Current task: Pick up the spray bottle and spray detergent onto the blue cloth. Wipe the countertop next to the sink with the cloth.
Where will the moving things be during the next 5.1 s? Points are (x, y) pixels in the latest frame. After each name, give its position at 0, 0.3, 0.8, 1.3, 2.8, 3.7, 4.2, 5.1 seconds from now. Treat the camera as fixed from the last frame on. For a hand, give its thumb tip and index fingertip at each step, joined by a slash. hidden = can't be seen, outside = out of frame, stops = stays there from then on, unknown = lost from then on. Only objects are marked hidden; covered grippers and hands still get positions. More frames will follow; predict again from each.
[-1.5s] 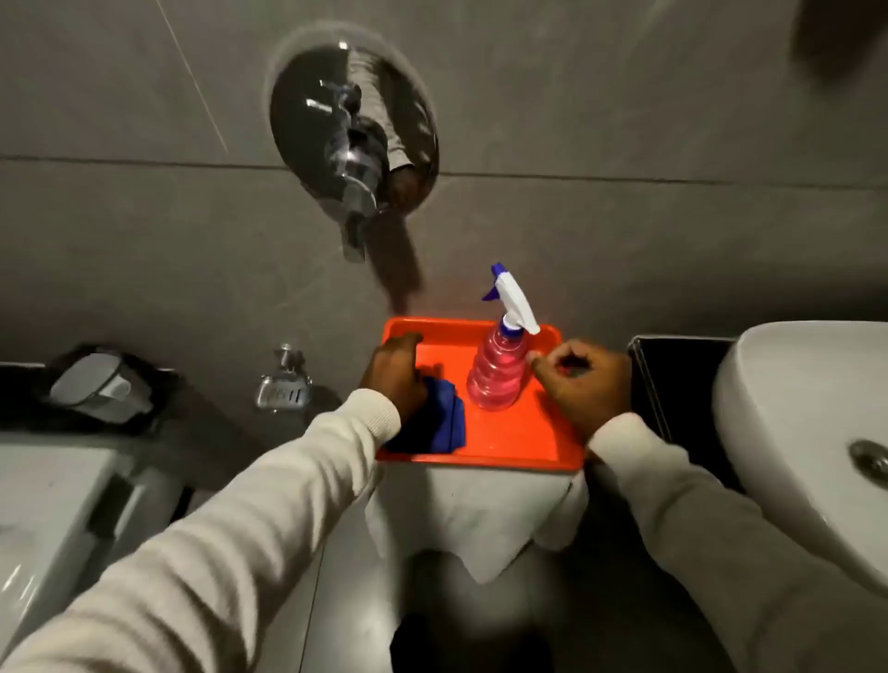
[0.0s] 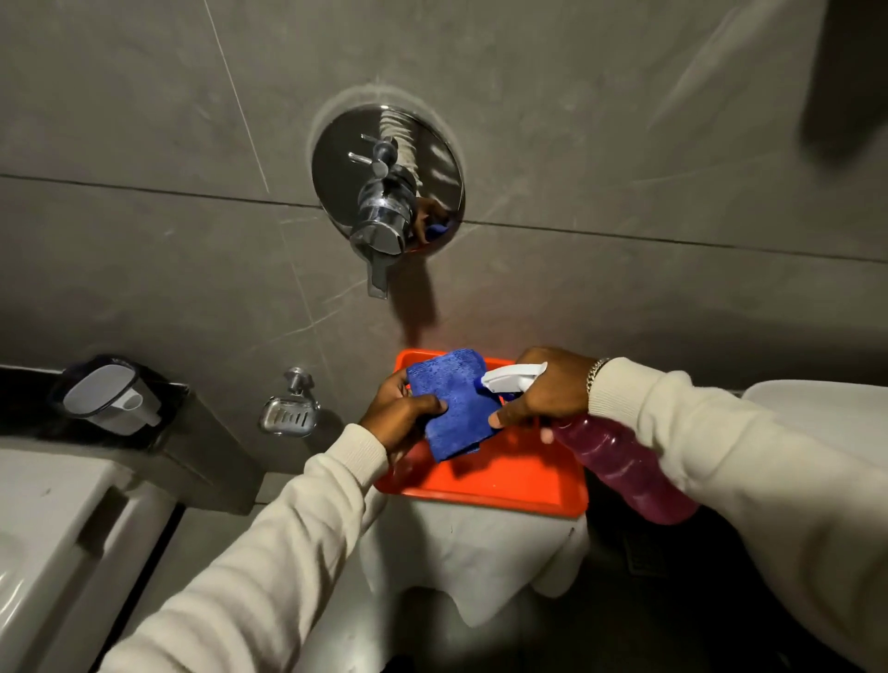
pink spray bottle: (599, 447) (595, 459) (597, 460) (587, 451) (492, 412) stops
blue cloth: (454, 402) (449, 408) (448, 405) (445, 399) (671, 630) outside outside outside
left hand: (449, 412)/(444, 377) (439, 413)/(444, 380) (434, 414)/(442, 377) (431, 408)/(436, 372) (658, 613)/(677, 566) outside outside outside
right hand: (491, 425)/(505, 413) (494, 437)/(519, 425) (494, 433)/(527, 426) (496, 424)/(531, 415) (685, 603)/(639, 561) (754, 647)/(816, 667) outside outside

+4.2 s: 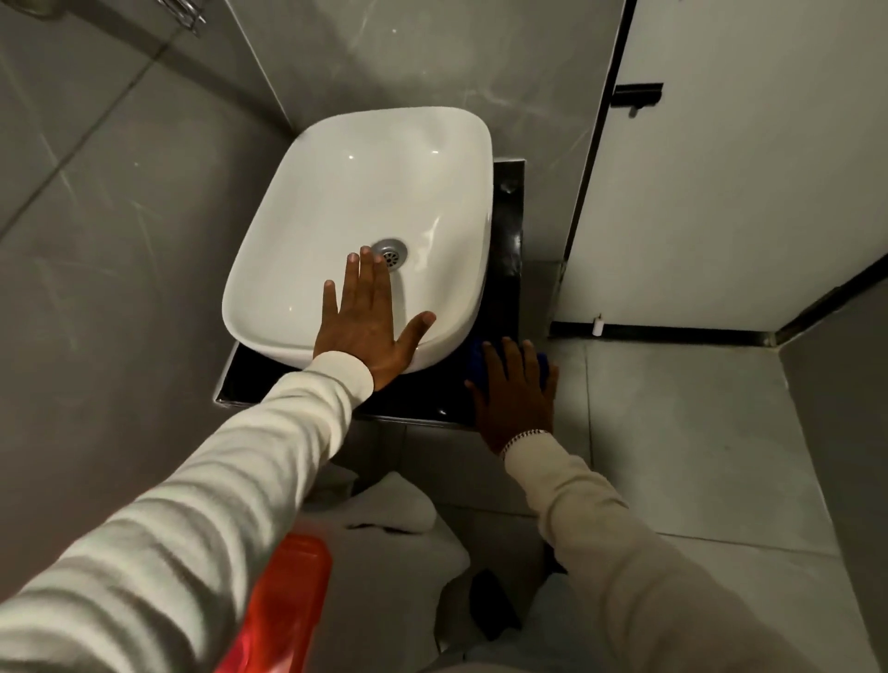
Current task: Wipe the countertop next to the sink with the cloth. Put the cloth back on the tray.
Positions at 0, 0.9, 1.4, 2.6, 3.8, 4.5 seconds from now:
blue cloth: (502, 368) (508, 314) (514, 269) (510, 205) (532, 149) outside
left hand: (425, 316)/(374, 260) (453, 302)/(400, 254) (491, 266)/(420, 237) (508, 219)/(422, 205) (519, 173)/(486, 173) outside
right hand: (473, 383)/(492, 347) (475, 334)/(492, 291) (511, 292)/(496, 264) (503, 211)/(494, 198) (534, 146)/(525, 139) outside

